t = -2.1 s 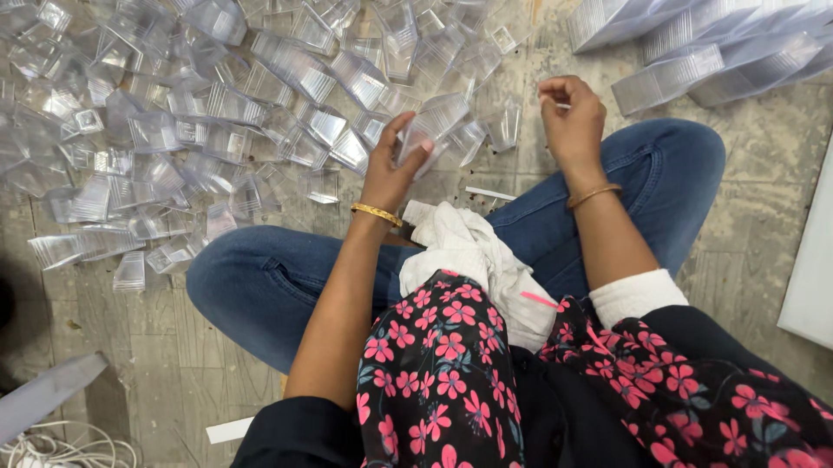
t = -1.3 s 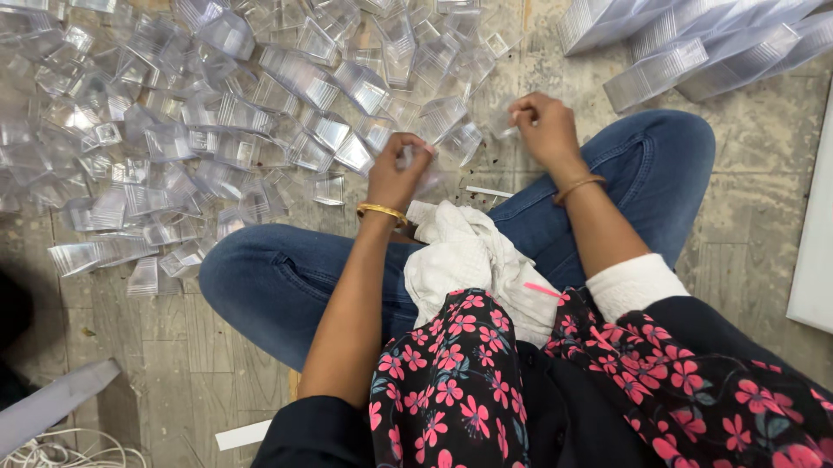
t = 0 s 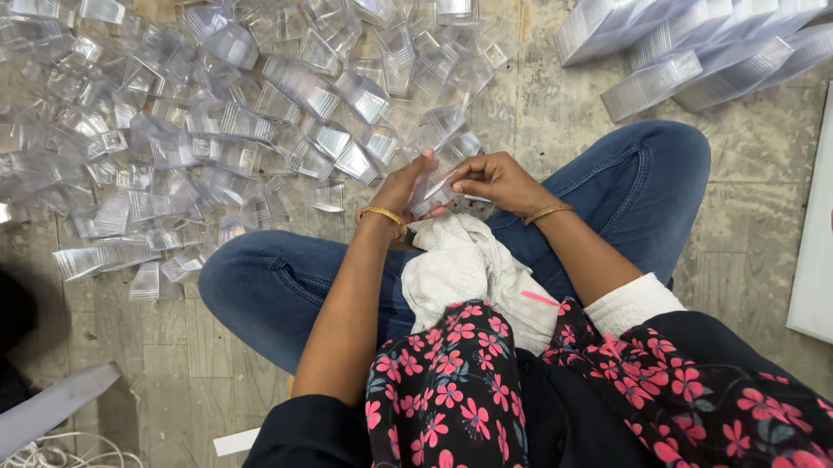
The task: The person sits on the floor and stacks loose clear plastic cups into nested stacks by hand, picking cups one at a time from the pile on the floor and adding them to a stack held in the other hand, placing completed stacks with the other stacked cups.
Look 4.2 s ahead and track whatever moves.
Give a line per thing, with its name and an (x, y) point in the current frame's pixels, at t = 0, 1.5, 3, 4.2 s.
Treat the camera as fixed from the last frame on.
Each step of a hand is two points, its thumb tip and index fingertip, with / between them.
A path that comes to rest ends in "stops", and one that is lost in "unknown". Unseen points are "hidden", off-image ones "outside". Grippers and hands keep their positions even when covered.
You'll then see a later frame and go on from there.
stack of nested clear plastic cups: (429, 190) (433, 164) (422, 157) (422, 145)
clear plastic cup: (440, 126) (440, 126) (485, 111) hidden
left hand: (427, 152)/(438, 169) (397, 113)/(437, 127) (433, 143)/(409, 125) (409, 134)/(407, 89)
right hand: (457, 187)/(448, 183) (485, 159)/(477, 150) (500, 102)/(494, 100) (534, 96)/(535, 93)

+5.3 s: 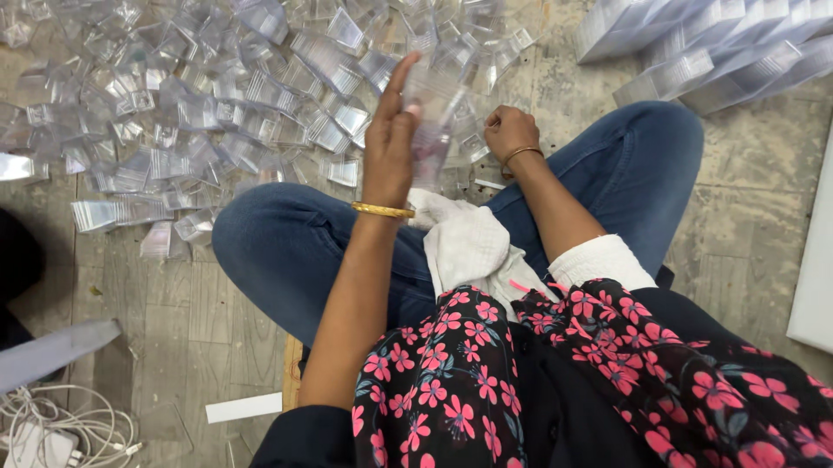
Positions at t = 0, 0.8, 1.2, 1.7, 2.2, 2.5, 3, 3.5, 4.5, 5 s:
stack of nested clear plastic cups: (431, 120) (400, 119) (391, 113) (408, 111) (402, 110) (396, 111) (383, 108) (376, 113) (387, 139) (428, 162)
left hand: (412, 113)/(408, 56) (390, 101)/(387, 66) (376, 100)/(375, 62) (386, 104)/(380, 49) (384, 98)/(378, 48) (379, 97)/(374, 47) (367, 93)/(365, 50) (364, 102)/(363, 68) (373, 98)/(377, 101) (435, 132)/(434, 117)
right hand: (491, 128)/(489, 124) (475, 86)/(478, 49) (475, 120)/(485, 121) (405, 221)/(414, 224) (407, 215)/(416, 216) (416, 214)/(425, 215) (466, 164)/(463, 164) (478, 94)/(492, 61) (502, 125)/(502, 121) (476, 131)/(466, 135)

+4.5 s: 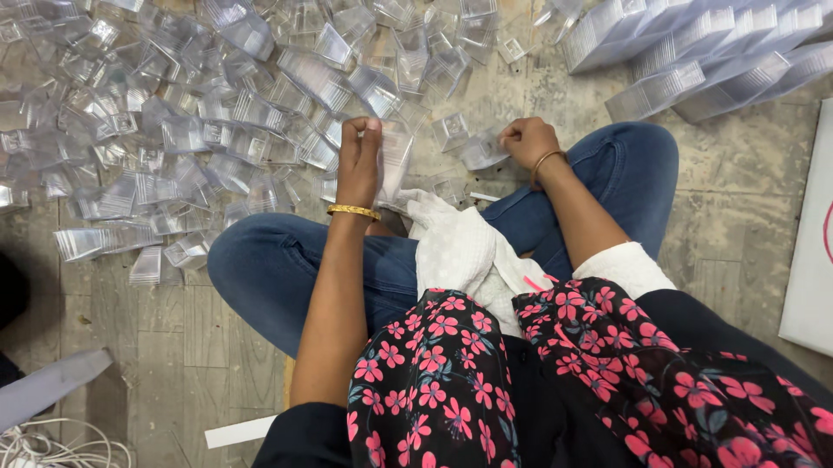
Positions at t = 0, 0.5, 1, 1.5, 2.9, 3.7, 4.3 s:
stack of nested clear plastic cups: (389, 162) (431, 184) (400, 157) (413, 167) (429, 196) (431, 210) (403, 230)
clear plastic cup: (483, 151) (464, 150) hidden hidden hidden hidden hidden
clear plastic cup: (478, 26) (478, 26) outside (478, 70) hidden hidden hidden
left hand: (375, 123)/(378, 124) (439, 155)/(436, 138) (387, 116)/(394, 116) (407, 126)/(415, 126) (438, 152)/(448, 138) (450, 171)/(467, 165) (409, 200)/(439, 182)
right hand: (501, 139)/(501, 135) (477, 147)/(466, 152) outside (504, 83)/(504, 67) (491, 159)/(487, 151) (511, 146)/(515, 142) (457, 207)/(435, 171)

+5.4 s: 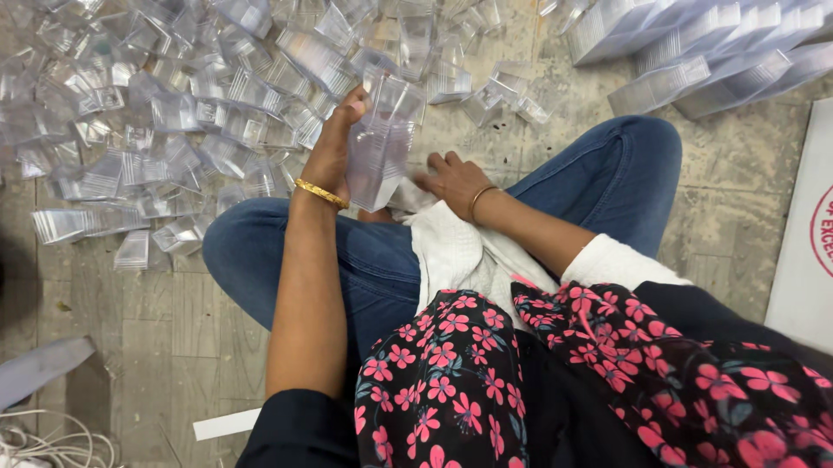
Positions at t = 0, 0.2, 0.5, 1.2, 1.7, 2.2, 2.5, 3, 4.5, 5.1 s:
stack of nested clear plastic cups: (381, 143) (373, 142) (369, 142) (390, 172) (403, 164) (403, 154) (403, 160) (413, 165) (394, 156) (398, 158)
left hand: (360, 106)/(384, 78) (348, 100)/(374, 75) (346, 98)/(360, 77) (385, 118)/(402, 109) (401, 120)/(418, 112) (396, 112)/(409, 100) (399, 119)/(410, 105) (415, 133)/(421, 109) (389, 118)/(380, 101) (400, 127)/(386, 109)
right hand: (437, 194)/(419, 180) (455, 181)/(434, 143) (435, 151)/(432, 128) (447, 109)/(436, 97) (525, 49)/(514, 43) (469, 62)/(461, 36) (470, 64)/(481, 55) (468, 109)/(464, 109) (471, 165)/(482, 125) (471, 44)/(469, 38)

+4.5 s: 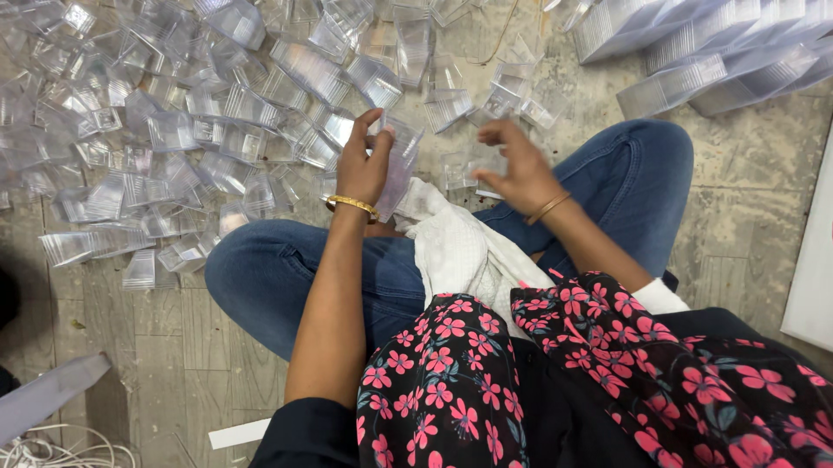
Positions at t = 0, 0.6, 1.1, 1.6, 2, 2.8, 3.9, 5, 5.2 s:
stack of nested clear plastic cups: (394, 166) (399, 168) (411, 165) (409, 167) (430, 164) (429, 166) (424, 140) (384, 124) (405, 138)
clear plastic cup: (449, 109) (449, 109) (462, 106) (473, 103) (517, 124) hidden hidden hidden hidden
left hand: (388, 129)/(377, 110) (399, 137)/(385, 117) (404, 134)/(404, 106) (408, 129)/(401, 99) (434, 129)/(427, 99) (426, 126)/(428, 113) (383, 95)/(399, 63) (332, 100)/(371, 76) (357, 98)/(391, 76)
right hand: (474, 174)/(484, 132) (471, 44)/(469, 38) (432, 106)/(441, 101) (486, 85)/(488, 83) (537, 111)/(536, 108) (528, 102)/(530, 86) (437, 186)/(422, 153) (422, 178)/(420, 85) (427, 213)/(412, 89)

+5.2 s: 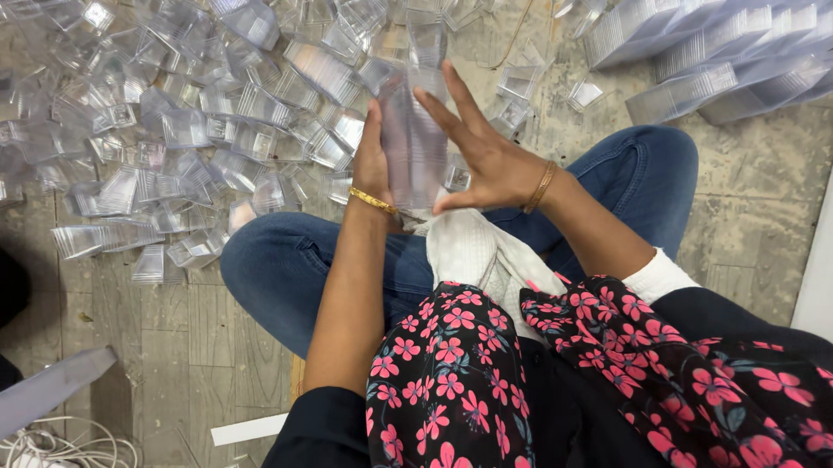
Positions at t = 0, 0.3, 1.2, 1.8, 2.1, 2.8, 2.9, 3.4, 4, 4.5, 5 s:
stack of nested clear plastic cups: (414, 143) (428, 157) (626, 66) (640, 55) stops
clear plastic cup: (509, 116) (509, 116) (509, 116) (509, 116) (509, 116) (509, 116) (509, 116) (479, 90) (446, 140) (433, 139) (445, 148)
left hand: (368, 102)/(402, 82) (392, 102)/(426, 92) (402, 123)/(400, 107) (392, 126)/(392, 109) (396, 127)/(395, 112) (408, 122)/(410, 107) (410, 124)/(412, 107) (417, 129)/(415, 114) (454, 148)/(447, 116) (444, 142)/(434, 120) (462, 178)/(450, 120)
right hand: (434, 217)/(424, 95) (435, 226)/(431, 124) (668, 33)/(644, 46) (618, 53)/(613, 48) (542, 26)/outside unknown

